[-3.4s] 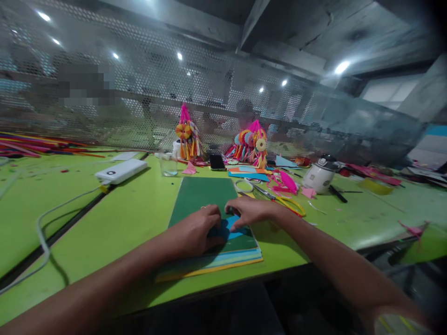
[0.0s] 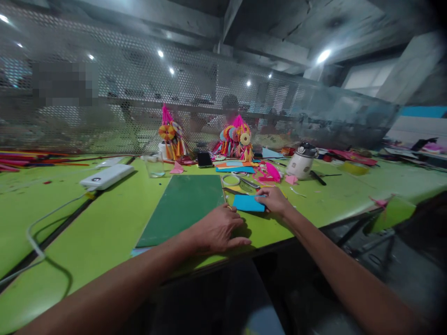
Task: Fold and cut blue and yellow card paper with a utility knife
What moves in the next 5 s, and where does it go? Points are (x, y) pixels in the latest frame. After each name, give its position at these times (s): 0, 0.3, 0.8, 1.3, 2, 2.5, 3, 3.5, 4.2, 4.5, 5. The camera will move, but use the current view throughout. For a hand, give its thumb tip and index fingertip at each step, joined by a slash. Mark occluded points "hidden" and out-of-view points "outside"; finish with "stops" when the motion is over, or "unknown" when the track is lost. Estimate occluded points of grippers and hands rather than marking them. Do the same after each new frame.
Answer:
small blue card piece: (249, 203) (247, 202) (235, 194) (223, 184) (225, 195) hidden hidden hidden hidden hidden hidden
left hand: (252, 246)/(237, 235) (250, 237)/(231, 236) (245, 227)/(227, 230) (243, 223)/(226, 228) (249, 225)/(235, 230) (216, 187)/(221, 188) (220, 192)/(224, 192) (190, 208)/(188, 205) (185, 254)/(191, 222) (187, 243)/(193, 222) (186, 243)/(193, 221)
right hand: (256, 199)/(256, 200) (256, 198)/(255, 199) (244, 191)/(240, 190) (230, 183)/(228, 182) (231, 182)/(230, 187) (223, 178)/(218, 167) (224, 183)/(219, 172) (210, 225)/(201, 213) (225, 244)/(215, 227) (229, 242)/(215, 223) (227, 233)/(215, 220)

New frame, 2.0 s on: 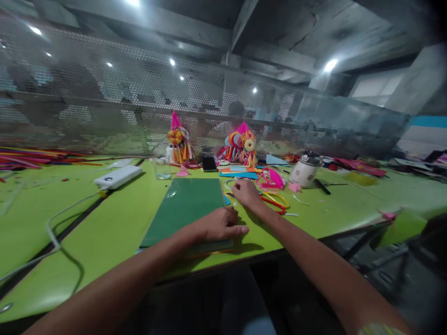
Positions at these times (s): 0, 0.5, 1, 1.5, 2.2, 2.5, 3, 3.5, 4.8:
stack of coloured card with green top sheet: (190, 209) (189, 216) (191, 216) (191, 219) (194, 212) stops
left hand: (250, 230)/(236, 234) (219, 191)/(224, 192) (223, 197)/(226, 197) (194, 210)/(191, 208) (187, 255)/(193, 224) (189, 244)/(196, 224) (188, 244)/(195, 223) unknown
right hand: (234, 187)/(232, 191) (226, 183)/(221, 172) (227, 187)/(222, 177) (211, 228)/(204, 215) (225, 248)/(216, 230) (229, 246)/(217, 226) (228, 237)/(216, 224) (224, 222)/(219, 224) (226, 218)/(219, 219)

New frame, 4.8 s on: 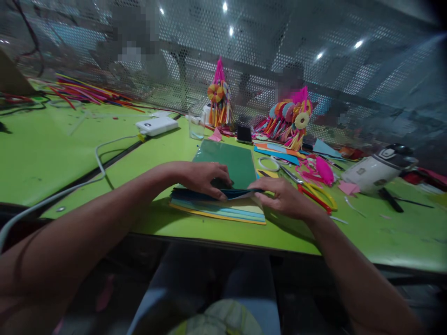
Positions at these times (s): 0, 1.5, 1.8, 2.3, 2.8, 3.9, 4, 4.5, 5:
left hand: (225, 200)/(233, 189) (220, 205)/(232, 189) (221, 205)/(232, 190) (219, 204)/(232, 191) (218, 199)/(232, 191) (224, 202)/(230, 192) (222, 207)/(231, 191) (221, 205)/(216, 195) (221, 201)/(217, 195)
right hand: (256, 196)/(247, 193) (254, 207)/(242, 197) (254, 198)/(246, 198) (251, 204)/(245, 193) (252, 216)/(240, 196) (254, 194)/(250, 197) (255, 194)/(250, 197) (250, 215)/(242, 191) (254, 201)/(243, 193)

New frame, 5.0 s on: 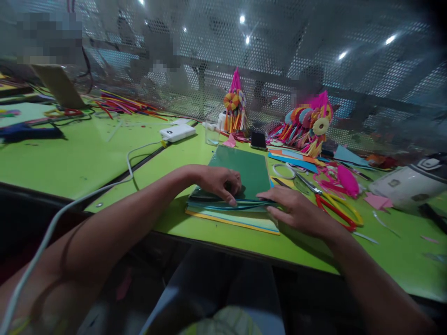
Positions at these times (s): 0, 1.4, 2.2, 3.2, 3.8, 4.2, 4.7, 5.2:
left hand: (234, 206)/(230, 200) (227, 198)/(230, 197) (235, 204)/(234, 199) (239, 201)/(236, 195) (238, 203)/(237, 195) (238, 203)/(236, 195) (240, 208)/(238, 197) (242, 186)/(237, 186)
right hand: (268, 208)/(256, 200) (260, 221)/(250, 194) (263, 198)/(264, 205) (262, 215)/(251, 190) (262, 214)/(254, 191) (261, 217)/(252, 189) (267, 198)/(262, 198) (278, 190)/(276, 186)

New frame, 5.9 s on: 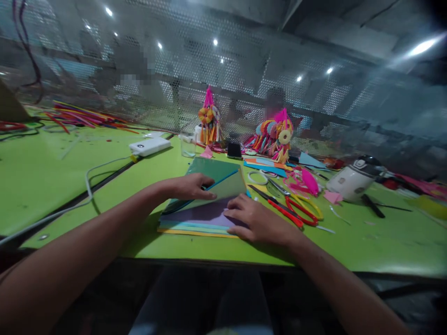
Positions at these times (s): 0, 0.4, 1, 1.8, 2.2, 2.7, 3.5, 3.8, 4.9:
left hand: (216, 198)/(213, 196) (211, 196)/(201, 195) (209, 199)/(201, 198) (212, 201)/(205, 199) (221, 209)/(214, 205) (211, 212)/(212, 209) (211, 205)/(211, 203) (211, 206)/(211, 203) (215, 211)/(215, 203)
right hand: (229, 233)/(223, 218) (231, 236)/(226, 223) (231, 241)/(224, 223) (234, 218)/(234, 225) (236, 207)/(235, 213) (236, 206)/(233, 209) (235, 240)/(233, 231) (235, 226)/(235, 231) (237, 224)/(236, 220)

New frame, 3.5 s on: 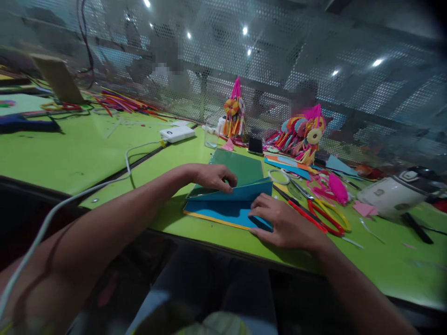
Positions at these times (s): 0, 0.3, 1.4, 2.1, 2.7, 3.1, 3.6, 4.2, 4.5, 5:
yellow card sheet: hidden hidden (225, 211) (222, 208) (230, 199) (230, 197) (230, 200) (224, 212) stops
left hand: (232, 195)/(231, 193) (232, 196)/(231, 193) (235, 201)/(235, 194) (233, 200)/(231, 193) (235, 200)/(233, 192) (241, 197)/(232, 192) (240, 198)/(232, 192) (240, 197)/(232, 193) (240, 198)/(233, 193) (233, 197)/(234, 192)
right hand: (252, 232)/(250, 223) (254, 219)/(252, 224) (258, 217)/(257, 213) (251, 222)/(256, 227) (258, 206)/(256, 210) (258, 202)/(257, 207) (258, 205)/(256, 210) (251, 233)/(250, 220) (252, 217)/(251, 220) (259, 214)/(246, 206)

